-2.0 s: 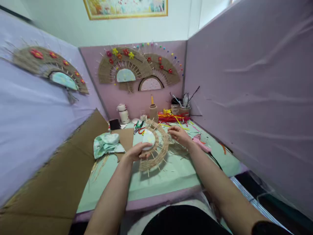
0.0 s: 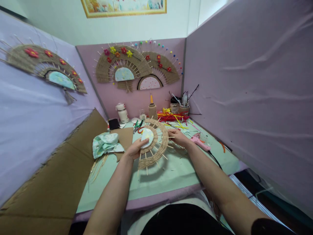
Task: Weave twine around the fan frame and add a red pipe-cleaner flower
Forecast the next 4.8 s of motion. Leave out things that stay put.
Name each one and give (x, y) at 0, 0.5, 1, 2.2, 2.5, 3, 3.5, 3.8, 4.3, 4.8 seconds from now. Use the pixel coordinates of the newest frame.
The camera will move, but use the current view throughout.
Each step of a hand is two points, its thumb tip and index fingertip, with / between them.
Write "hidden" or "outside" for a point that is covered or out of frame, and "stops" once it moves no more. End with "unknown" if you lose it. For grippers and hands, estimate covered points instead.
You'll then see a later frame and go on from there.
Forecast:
twine-woven fan frame: (153, 144) (150, 142) (147, 142) (147, 150) (148, 152) (149, 154) (150, 157) (151, 158) stops
loose jute twine strand: (177, 146) (176, 141) (172, 141) (173, 145) (174, 145) (175, 146) stops
left hand: (151, 140)/(152, 138) (146, 139)/(147, 138) (144, 141)/(145, 138) (145, 149)/(148, 143) (145, 151)/(149, 144) (146, 153)/(150, 145) (146, 156)/(152, 147) (148, 157)/(153, 148) (148, 157)/(153, 149) (149, 158)/(154, 151)
right hand: (166, 132)/(165, 137) (160, 127)/(160, 128) (155, 125)/(156, 126) (162, 129)/(162, 132) (163, 128)/(164, 130) (163, 133)/(164, 135) unknown

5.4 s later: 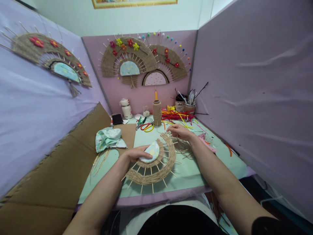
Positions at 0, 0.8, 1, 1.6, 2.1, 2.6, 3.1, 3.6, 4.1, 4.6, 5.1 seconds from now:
twine-woven fan frame: (154, 160) (156, 163) (156, 164) (157, 165) (156, 164) (157, 160) (157, 159) (156, 154) stops
left hand: (152, 158)/(158, 150) (153, 162)/(160, 153) (153, 163)/(160, 154) (153, 165)/(161, 154) (152, 164)/(161, 153) (154, 160)/(160, 149) (154, 158)/(159, 147) (153, 153)/(157, 143) (155, 152)/(158, 143) stops
right hand: (168, 128)/(167, 131) (166, 131)/(167, 133) (167, 132)/(168, 134) (168, 133)/(174, 134) (168, 132)/(173, 133) (166, 131)/(170, 132) (166, 129)/(168, 130) unknown

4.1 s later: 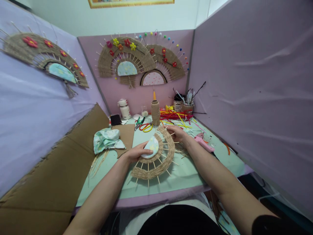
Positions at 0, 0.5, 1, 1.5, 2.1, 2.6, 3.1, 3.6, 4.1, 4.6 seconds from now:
twine-woven fan frame: (155, 154) (155, 155) (154, 155) (154, 151) (154, 149) (154, 148) (156, 147) (156, 155) (157, 159) (156, 156)
left hand: (153, 153)/(157, 143) (154, 153)/(157, 144) (154, 152)/(156, 144) (153, 149)/(155, 140) (152, 147)/(154, 138) (152, 145)/(152, 136) (152, 145)/(153, 136) (152, 148)/(154, 146) (152, 152)/(155, 150) (152, 150)/(154, 145)
right hand: (164, 128)/(163, 129) (163, 129)/(165, 130) (163, 129)/(164, 130) (164, 126)/(162, 127) (166, 124)/(162, 126) (164, 127)/(162, 127) (164, 127)/(163, 128) (161, 132)/(162, 134) (159, 134)/(163, 138) (160, 133)/(160, 135)

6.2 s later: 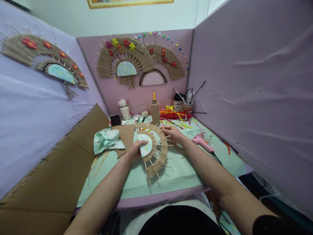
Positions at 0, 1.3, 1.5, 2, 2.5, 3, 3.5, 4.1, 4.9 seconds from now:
twine-woven fan frame: (153, 148) (155, 150) (155, 150) (154, 148) (153, 146) (151, 143) (150, 142) (148, 139) (146, 139)
left hand: (148, 142)/(149, 139) (150, 144)/(151, 141) (151, 144)/(152, 140) (149, 143)/(150, 139) (148, 141)/(148, 138) (145, 138)/(146, 136) (145, 138)/(146, 136) (143, 136)/(143, 135) (142, 135)/(142, 134)
right hand: (161, 130)/(158, 129) (159, 131)/(161, 134) (159, 131)/(162, 135) (160, 131)/(160, 133) (160, 131)/(159, 132) (161, 130)/(160, 129) (161, 129)/(163, 130) (160, 132)/(160, 131) (160, 131)/(159, 132)

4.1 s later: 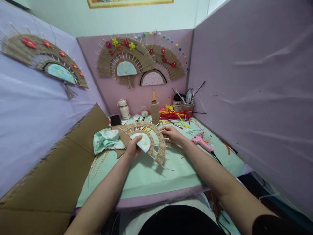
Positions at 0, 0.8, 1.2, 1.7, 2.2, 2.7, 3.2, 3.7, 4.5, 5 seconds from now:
twine-woven fan frame: (148, 139) (146, 138) (147, 138) (145, 137) (143, 134) (140, 133) (140, 132) (141, 132) (134, 130) (131, 130)
loose jute twine strand: (172, 144) (172, 145) (172, 146) (170, 144) (168, 142) (167, 141) (168, 140) (169, 143) (165, 141) (162, 140)
left hand: (142, 136)/(143, 135) (142, 135)/(142, 134) (143, 136)/(142, 134) (143, 136)/(141, 133) (140, 134)/(138, 132) (138, 133)/(136, 132) (137, 133)/(136, 132) (138, 133)/(138, 131) (133, 131)/(132, 130) (129, 131)/(128, 130)

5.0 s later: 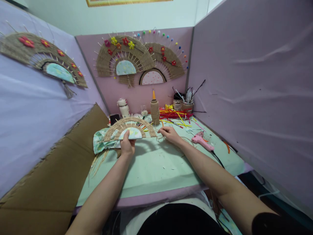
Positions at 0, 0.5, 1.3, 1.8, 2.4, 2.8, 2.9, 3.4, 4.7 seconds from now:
twine-woven fan frame: (131, 129) (131, 129) (131, 129) (135, 130) (138, 132) (139, 132) (139, 133) (141, 134) (143, 139)
loose jute twine strand: (162, 139) (162, 141) (163, 141) (164, 141) (166, 138) (168, 137) (169, 137) (167, 140) (165, 139)
left hand: (129, 130)/(128, 130) (128, 130)/(128, 129) (129, 131)/(128, 130) (133, 131)/(134, 129) (134, 132)/(135, 130) (135, 132)/(136, 130) (135, 132)/(136, 130) (136, 132)/(137, 130) (138, 131)/(137, 131)
right hand: (159, 130)/(158, 133) (156, 135)/(156, 138) (158, 133)/(158, 136) (157, 135)/(161, 138) (160, 129)/(162, 131) (163, 125)/(163, 127) (164, 124)/(164, 127) (160, 129)/(161, 132) (160, 129)/(161, 130)

